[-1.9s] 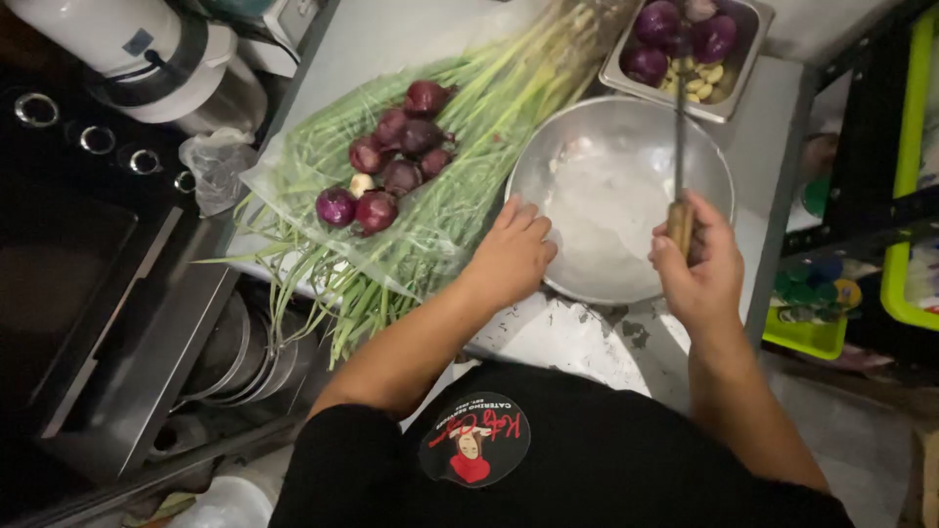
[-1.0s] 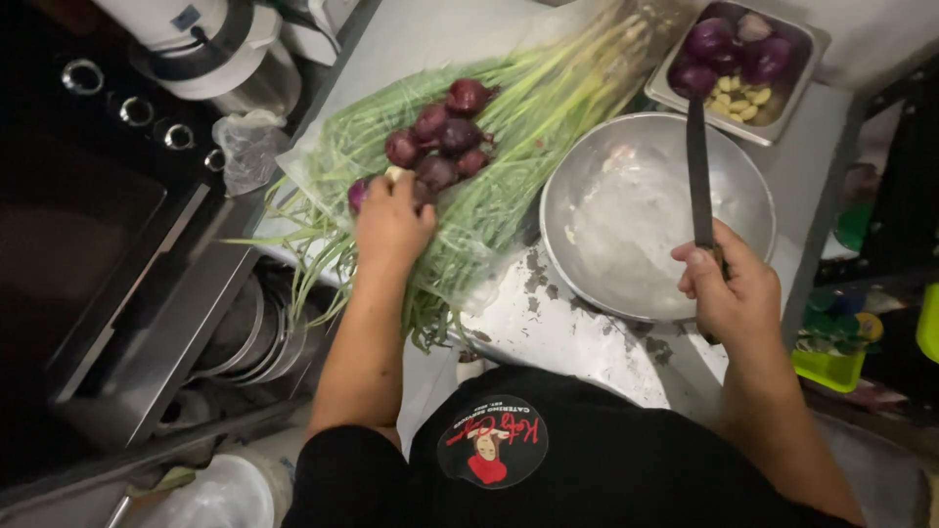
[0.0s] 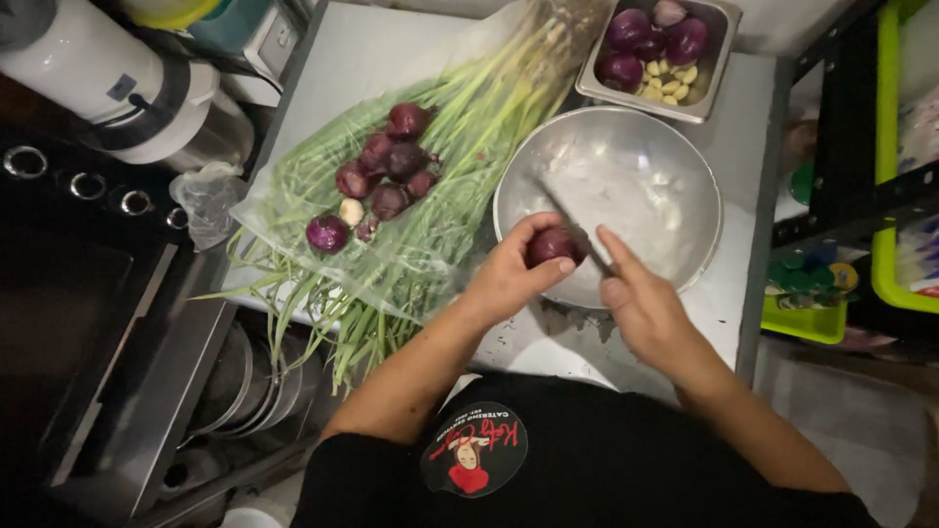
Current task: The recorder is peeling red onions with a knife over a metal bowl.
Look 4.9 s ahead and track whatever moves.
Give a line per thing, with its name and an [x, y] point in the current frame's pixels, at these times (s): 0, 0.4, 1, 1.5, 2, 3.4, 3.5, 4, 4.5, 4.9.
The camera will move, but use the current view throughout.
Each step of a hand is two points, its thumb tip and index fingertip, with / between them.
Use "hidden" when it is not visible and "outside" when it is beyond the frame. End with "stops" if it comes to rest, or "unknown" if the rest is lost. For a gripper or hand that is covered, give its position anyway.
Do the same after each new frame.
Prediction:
kitchen knife with wooden handle: [582, 242] [583, 237] [575, 243] [575, 245] [569, 220] [549, 240] [552, 240] [566, 216] [562, 229] [560, 235]
red onion: [555, 248] [552, 245] [551, 240] [553, 232] [555, 229] [545, 223] [545, 225] [561, 250] [559, 242] [557, 239]
left hand: [568, 265]/[566, 222] [566, 269]/[554, 218] [574, 255]/[557, 212] [571, 258]/[548, 201] [573, 255]/[552, 203] [526, 193]/[549, 200] [523, 195]/[548, 201] [546, 216]/[567, 216] [536, 206]/[561, 210] [539, 208]/[562, 212]
right hand: [608, 278]/[604, 226] [601, 275]/[596, 226] [600, 276]/[592, 228] [592, 278]/[593, 223] [582, 253]/[580, 208] [574, 277]/[584, 218] [575, 275]/[586, 216] [587, 251]/[596, 197] [585, 272]/[588, 217] [582, 274]/[585, 215]

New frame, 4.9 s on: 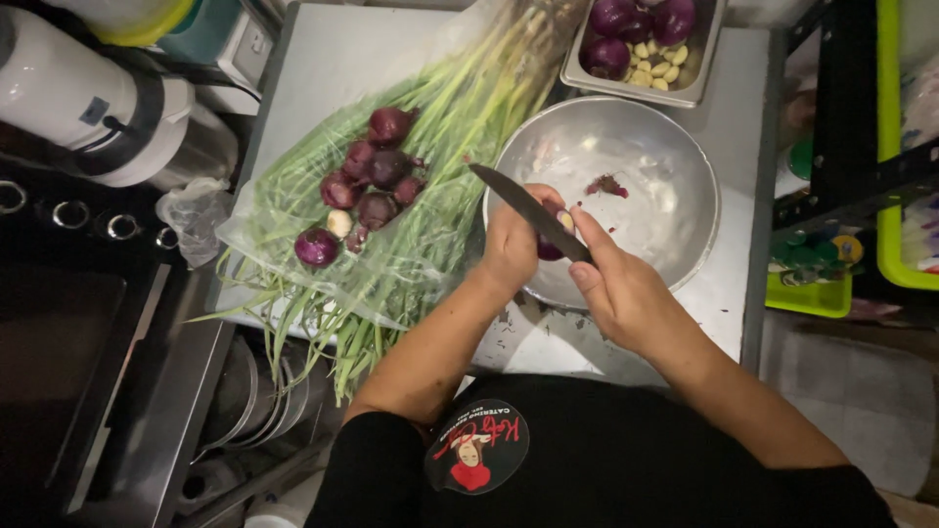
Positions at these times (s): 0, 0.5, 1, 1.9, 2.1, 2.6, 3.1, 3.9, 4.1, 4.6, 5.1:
kitchen knife with wooden handle: [553, 230] [556, 202] [563, 223] [594, 178] [616, 176] [552, 240] [577, 224] [579, 217] [576, 222] [579, 203] [645, 183]
red onion: [552, 233] [554, 243] [558, 225] [560, 226] [538, 219] [551, 204] [565, 214] [569, 220] [567, 222] [568, 230] [578, 228]
left hand: [532, 202]/[556, 205] [540, 204]/[564, 213] [534, 191]/[565, 193] [546, 220]/[556, 192] [507, 194]/[547, 185] [510, 185]/[555, 178] [544, 195]/[566, 189] [538, 190]/[553, 187] [535, 191]/[553, 186] [541, 199]/[556, 203] [559, 198]/[584, 198]
right hand: [578, 269]/[578, 208] [583, 237]/[578, 204] [599, 261]/[597, 204] [606, 223]/[600, 189] [633, 217]/[625, 182] [582, 281]/[586, 221] [599, 259]/[612, 196] [599, 256]/[612, 196] [597, 258]/[605, 208] [598, 246]/[605, 194] [644, 206]/[636, 178]

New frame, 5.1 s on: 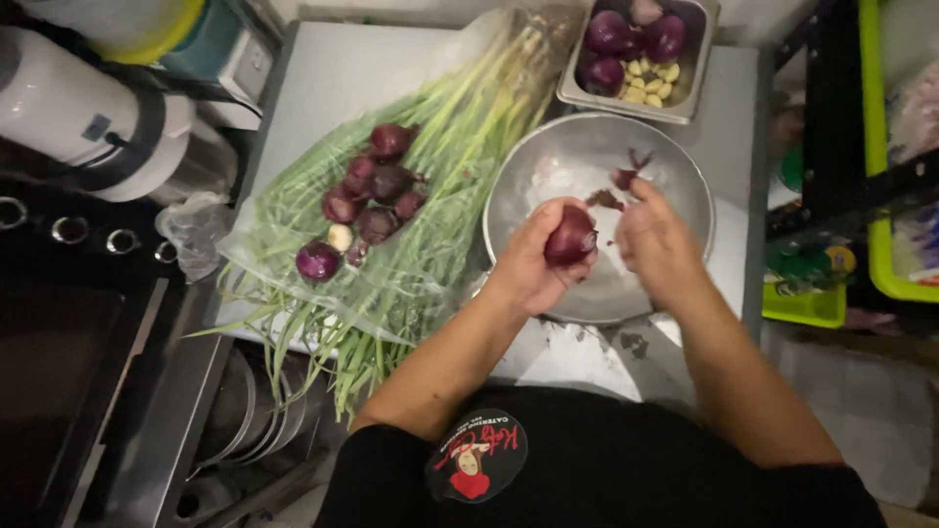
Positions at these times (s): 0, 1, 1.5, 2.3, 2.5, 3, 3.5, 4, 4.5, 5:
kitchen knife with wooden handle: [634, 191] [550, 231] [602, 188] [567, 220] [566, 223] [552, 226] [551, 210] [588, 200] [574, 245] [583, 250]
red onion: [569, 236] [547, 221] [548, 225] [560, 202] [554, 205] [549, 213] [548, 224] [553, 227] [556, 239] [563, 239]
left hand: [549, 207]/[574, 207] [521, 194]/[543, 202] [528, 195]/[557, 200] [531, 212]/[550, 178] [521, 204]/[539, 170] [555, 234]/[538, 184] [550, 236]/[539, 194] [549, 230]/[552, 200] [560, 244]/[554, 211] [565, 237]/[563, 211]
right hand: [633, 214]/[625, 186] [571, 268]/[583, 204] [614, 226]/[610, 192] [593, 262]/[595, 210] [592, 260]/[597, 208] [581, 262]/[589, 198] [581, 252]/[575, 205] [625, 232]/[631, 183] [606, 282]/[593, 226] [618, 280]/[605, 225]

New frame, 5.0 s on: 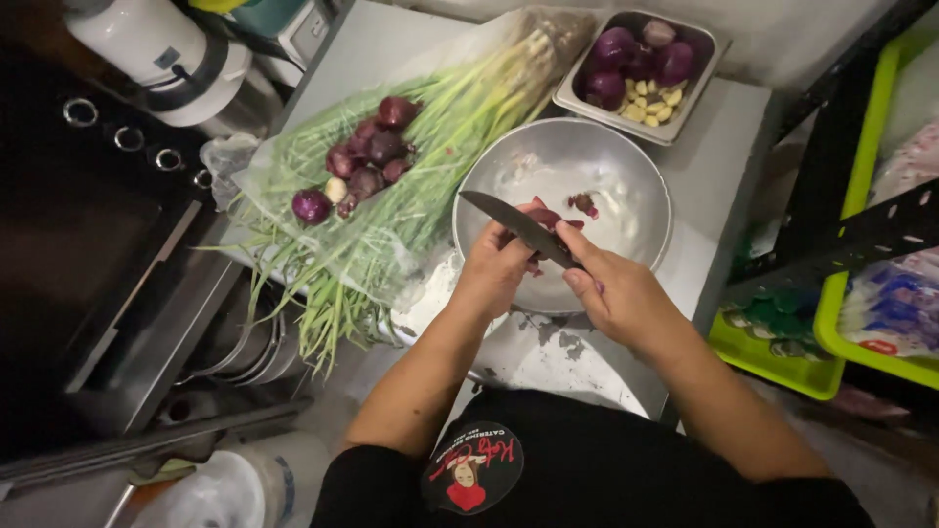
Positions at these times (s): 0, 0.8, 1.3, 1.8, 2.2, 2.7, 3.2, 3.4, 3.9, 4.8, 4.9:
kitchen knife with wooden handle: [541, 241] [576, 196] [532, 245] [536, 240] [584, 187] [531, 249] [533, 246] [532, 239] [568, 197] [529, 234] [528, 236]
left hand: [535, 229]/[540, 206] [524, 237]/[525, 207] [533, 235]/[538, 209] [533, 238]/[529, 205] [524, 243]/[526, 207] [538, 244]/[529, 206] [538, 246]/[526, 206] [538, 246]/[529, 209] [526, 253]/[528, 215] [528, 248]/[510, 214] [529, 246]/[511, 212]
right hand: [570, 273]/[565, 221] [592, 238]/[585, 197] [564, 281]/[556, 224] [563, 277]/[556, 225] [608, 233]/[601, 191] [560, 284]/[554, 225] [560, 283]/[555, 227] [558, 275]/[555, 226] [590, 238]/[578, 201] [553, 274]/[549, 220] [554, 273]/[551, 220]

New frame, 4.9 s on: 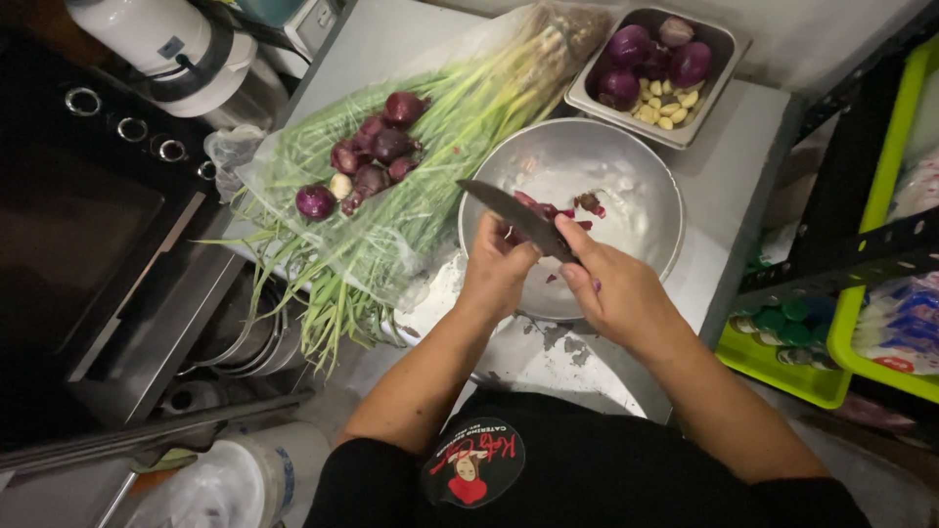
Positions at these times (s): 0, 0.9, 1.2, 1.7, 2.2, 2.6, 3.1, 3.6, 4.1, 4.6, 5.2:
kitchen knife with wooden handle: [540, 232] [544, 208] [569, 176] [529, 191] [562, 207] [540, 228] [575, 218] [589, 213] [583, 200] [640, 190] [537, 225]
red onion: [530, 230] [518, 236] [499, 235] [507, 219] [532, 201] [540, 196] [554, 204] [571, 219] [555, 209] [554, 207] [551, 197]
left hand: [540, 242]/[523, 208] [514, 248]/[507, 215] [474, 243]/[492, 204] [490, 221]/[501, 190] [511, 190]/[534, 173] [508, 176]/[542, 173] [530, 175]/[566, 177] [554, 194]/[585, 195] [554, 200]/[566, 182] [529, 179]/[567, 184] [529, 173]/[561, 168]
right hand: [564, 270]/[563, 216] [568, 243]/[558, 208] [588, 212]/[587, 175] [550, 234]/[552, 195] [582, 245]/[601, 201] [559, 266]/[575, 212] [585, 241]/[571, 210] [599, 235]/[593, 212] [582, 241]/[592, 211] [647, 218]/[646, 203] [552, 258]/[568, 207]

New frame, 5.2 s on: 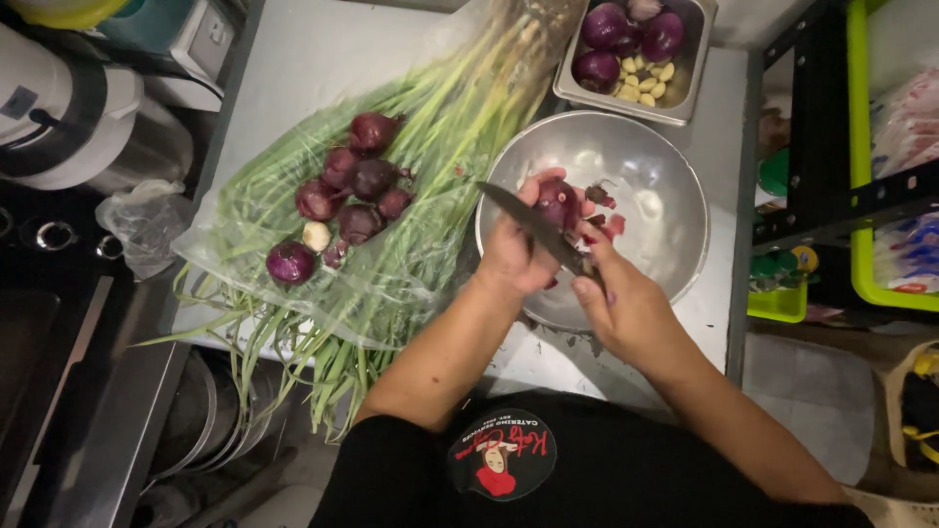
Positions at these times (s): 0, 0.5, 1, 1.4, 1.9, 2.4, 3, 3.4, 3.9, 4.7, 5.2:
kitchen knife with wooden handle: [558, 246] [579, 219] [654, 208] [555, 247] [556, 255] [628, 242] [614, 244] [627, 221] [601, 245] [601, 234] [592, 231]
red onion: [553, 207] [567, 216] [565, 218] [563, 235] [564, 239] [563, 242] [554, 243] [546, 248] [514, 226] [570, 220] [543, 224]
left hand: [525, 184]/[557, 173] [551, 214]/[554, 186] [535, 214]/[555, 185] [531, 193]/[576, 205] [541, 205]/[567, 215] [544, 206]/[572, 219] [530, 209]/[558, 217] [515, 204]/[560, 222] [472, 213]/[519, 210] [563, 229]/[537, 202] [545, 240]/[510, 209]
right hand: [581, 280]/[590, 222] [596, 264]/[604, 212] [661, 230]/[658, 201] [583, 286]/[591, 224] [595, 296]/[596, 231] [639, 261]/[638, 217] [623, 267]/[616, 224] [620, 241]/[613, 205] [612, 268]/[601, 222] [629, 275]/[627, 212] [604, 258]/[583, 219]

